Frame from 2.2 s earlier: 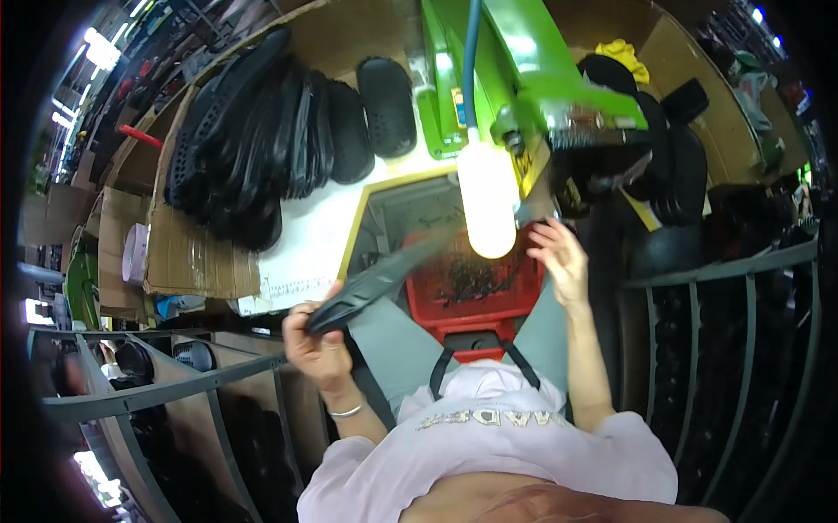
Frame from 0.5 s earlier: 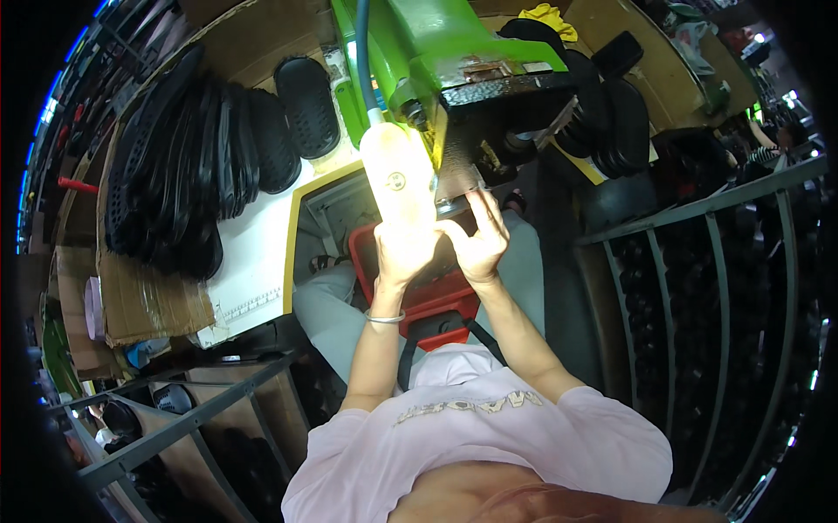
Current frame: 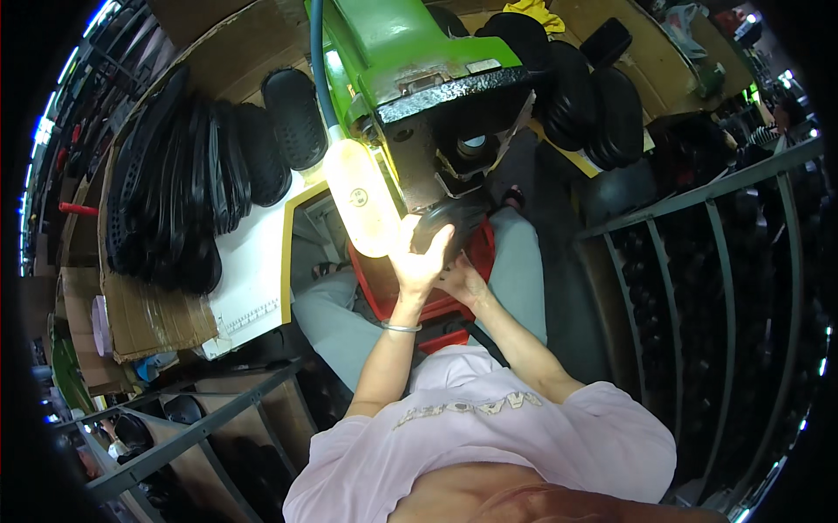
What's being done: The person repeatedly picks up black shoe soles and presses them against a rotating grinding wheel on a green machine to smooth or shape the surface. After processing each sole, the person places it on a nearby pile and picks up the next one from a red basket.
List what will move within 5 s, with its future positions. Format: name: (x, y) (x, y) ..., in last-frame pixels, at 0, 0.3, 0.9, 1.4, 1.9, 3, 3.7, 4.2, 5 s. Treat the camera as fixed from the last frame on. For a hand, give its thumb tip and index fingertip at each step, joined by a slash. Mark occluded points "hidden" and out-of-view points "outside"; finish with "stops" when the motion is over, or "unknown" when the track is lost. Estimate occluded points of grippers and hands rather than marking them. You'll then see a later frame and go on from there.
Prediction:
black shoe sole: (446, 228) (454, 233) (462, 207) (460, 204) (440, 209) (439, 205) (378, 244) (436, 227) (453, 212)
left hand: (446, 230)/(433, 220) (428, 233)/(411, 223) (396, 241)/(382, 228) (444, 223)/(400, 204) (386, 240)/(342, 226) (403, 234)/(367, 221) (355, 267)/(341, 260) (433, 234)/(405, 221) (378, 258)/(355, 242)
right hand: (457, 256)/(448, 237) (485, 239)/(492, 225) (524, 199)/(555, 173) (537, 194)/(564, 171) (528, 195)/(553, 164) (539, 192)/(563, 159) (451, 223)/(461, 202) (453, 219)/(454, 194) (520, 192)/(547, 176)

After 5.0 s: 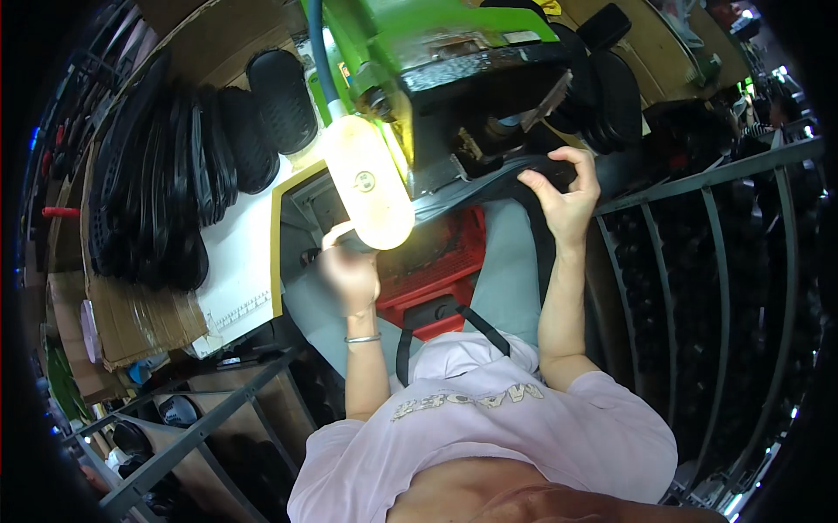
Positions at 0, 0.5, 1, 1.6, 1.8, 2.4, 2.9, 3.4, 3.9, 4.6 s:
black shoe sole: (461, 195) (509, 217) (582, 58) (588, 70) (588, 70) (588, 70) (588, 70) hidden hidden hidden
black shoe sole: (281, 102) (281, 102) (267, 101) (248, 100) (243, 100) (365, 277) (450, 187) (403, 218) (375, 228) (432, 220)
left hand: (374, 244)/(348, 227) (444, 307)/(454, 310) (377, 203)/(371, 197) (345, 130)/(331, 109) (284, 154)/(267, 149) (356, 318)/(335, 319) (407, 241)/(385, 212) (352, 272)/(325, 249) (342, 264)/(329, 251) (410, 215)/(395, 212)
right hand: (523, 174)/(552, 158) (490, 271)/(526, 218) (577, 83)/(581, 68) (595, 129)/(600, 117) (569, 177)/(572, 162) (454, 221)/(453, 184) (509, 164)/(541, 130) (469, 184)/(501, 137) (440, 195)/(461, 166) (445, 210)/(445, 191)

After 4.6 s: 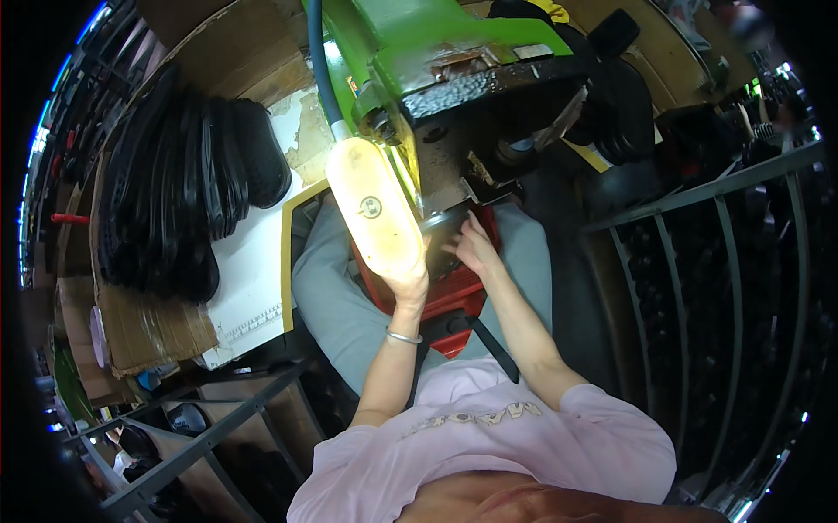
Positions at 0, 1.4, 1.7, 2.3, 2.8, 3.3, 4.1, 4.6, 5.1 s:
black shoe sole: (443, 235) (464, 216) (516, 193) (390, 243) (504, 207) (494, 190) (390, 249) (428, 233) (441, 228)
left hand: (419, 232)/(405, 228) (387, 260)/(351, 250) (457, 223)/(426, 209) (335, 273)/(310, 272) (439, 252)/(397, 247) (424, 236)/(407, 226) (320, 279)/(302, 277) (367, 266)/(332, 267) (375, 259)/(343, 256)
right hand: (456, 225)/(456, 205) (519, 206)/(558, 171) (585, 187)/(619, 162) (482, 219)/(502, 178) (580, 186)/(607, 147) (559, 162)/(581, 125) (479, 224)/(501, 179) (491, 218)/(525, 178) (485, 219)/(514, 175)

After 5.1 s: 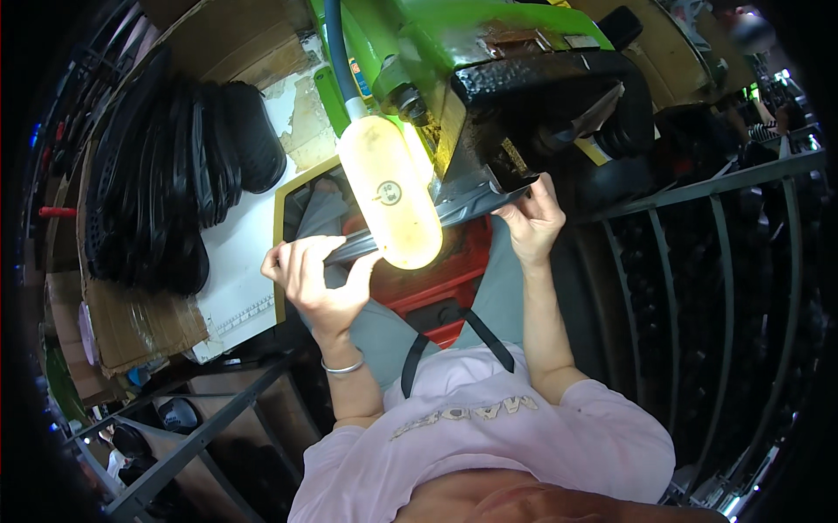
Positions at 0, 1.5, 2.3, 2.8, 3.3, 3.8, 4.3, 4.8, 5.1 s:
black shoe sole: (443, 217) (414, 232) (442, 231) (435, 215) (433, 220) (449, 210) (396, 233) (427, 219) (409, 222)
left hand: (374, 249)/(341, 246) (384, 244)/(379, 236) (391, 236)/(389, 228) (417, 243)/(383, 238) (379, 251)/(345, 247) (404, 236)/(377, 226) (369, 254)/(333, 256) (425, 241)/(391, 231) (401, 238)/(372, 227)
right hand: (486, 209)/(516, 165) (464, 215)/(495, 172) (489, 224)/(523, 177) (501, 188)/(519, 143) (472, 211)/(496, 164) (506, 203)/(536, 159) (453, 225)/(488, 176) (491, 210)/(525, 170) (458, 213)/(493, 170)

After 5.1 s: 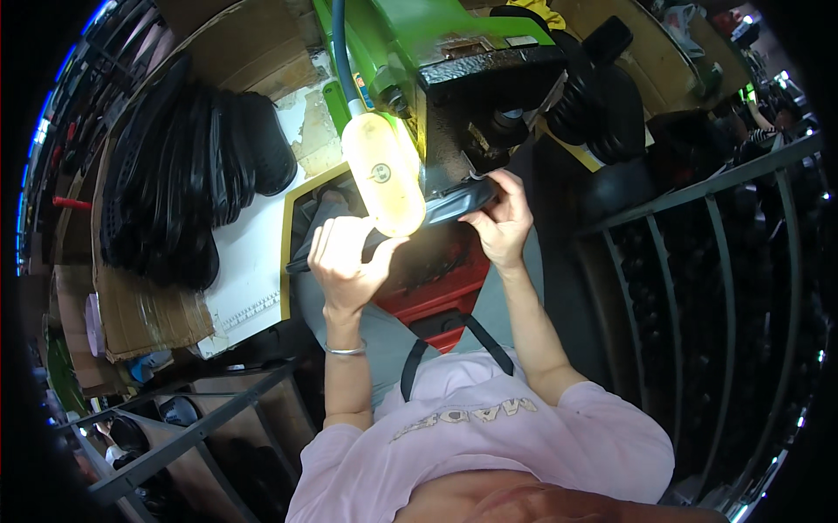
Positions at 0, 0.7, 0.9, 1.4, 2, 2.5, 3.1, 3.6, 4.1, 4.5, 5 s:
black shoe sole: (409, 222) (432, 216) (396, 230) (435, 217) (481, 200) (413, 219) (642, 200) (632, 114) (624, 104) stops
left hand: (401, 236)/(374, 224) (423, 232)/(395, 221) (449, 226)/(427, 216) (428, 234)/(403, 210) (438, 229)/(412, 209) (335, 265)/(312, 242) (520, 314)/(519, 286) (368, 299)/(365, 296) (341, 309)/(338, 305) (348, 289)/(345, 284) (441, 232)/(436, 222)
right hand: (456, 215)/(488, 174) (441, 220)/(457, 178) (464, 212)/(471, 182) (438, 225)/(456, 182) (525, 198)/(542, 188) (469, 212)/(495, 187) (635, 252)/(655, 209) (647, 126)/(651, 116) (625, 167)/(640, 164) (560, 245)/(568, 237) (571, 228)/(575, 220)

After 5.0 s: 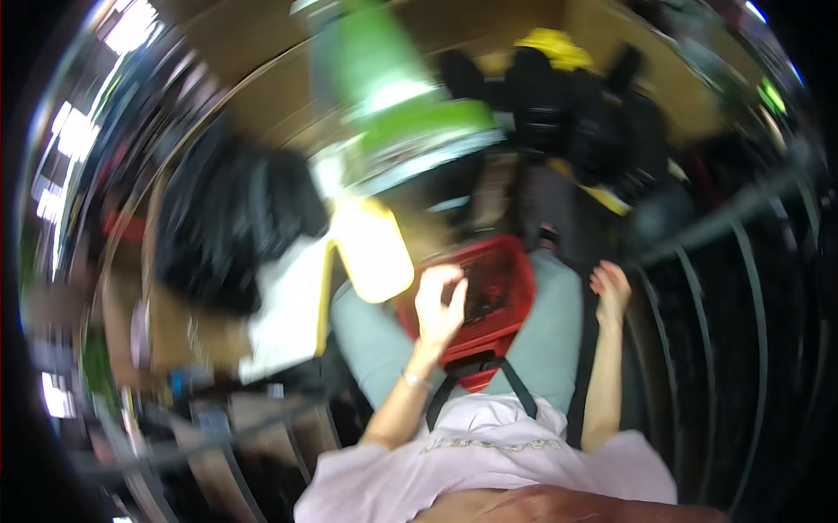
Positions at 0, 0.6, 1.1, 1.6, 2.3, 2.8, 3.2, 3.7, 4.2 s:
black shoe sole: (299, 194) (309, 204) (465, 296) (462, 266) (443, 268) (458, 260) (478, 264) (509, 240) (497, 251)
left hand: (462, 283)/(456, 275) (348, 243)/(332, 223) (430, 345)/(410, 324) (414, 308)/(390, 290) (393, 302)/(381, 288) (436, 272)/(424, 269) (453, 268)/(439, 261) (432, 277)/(410, 264) (430, 287)/(402, 271)
right hand: (598, 270)/(602, 262) (535, 269)/(536, 261) (534, 257)/(550, 220) (519, 231)/(548, 198) (453, 266)/(475, 235) (465, 260)/(474, 235) (514, 259)/(528, 245) (565, 233)/(603, 209) (561, 231)/(602, 198)

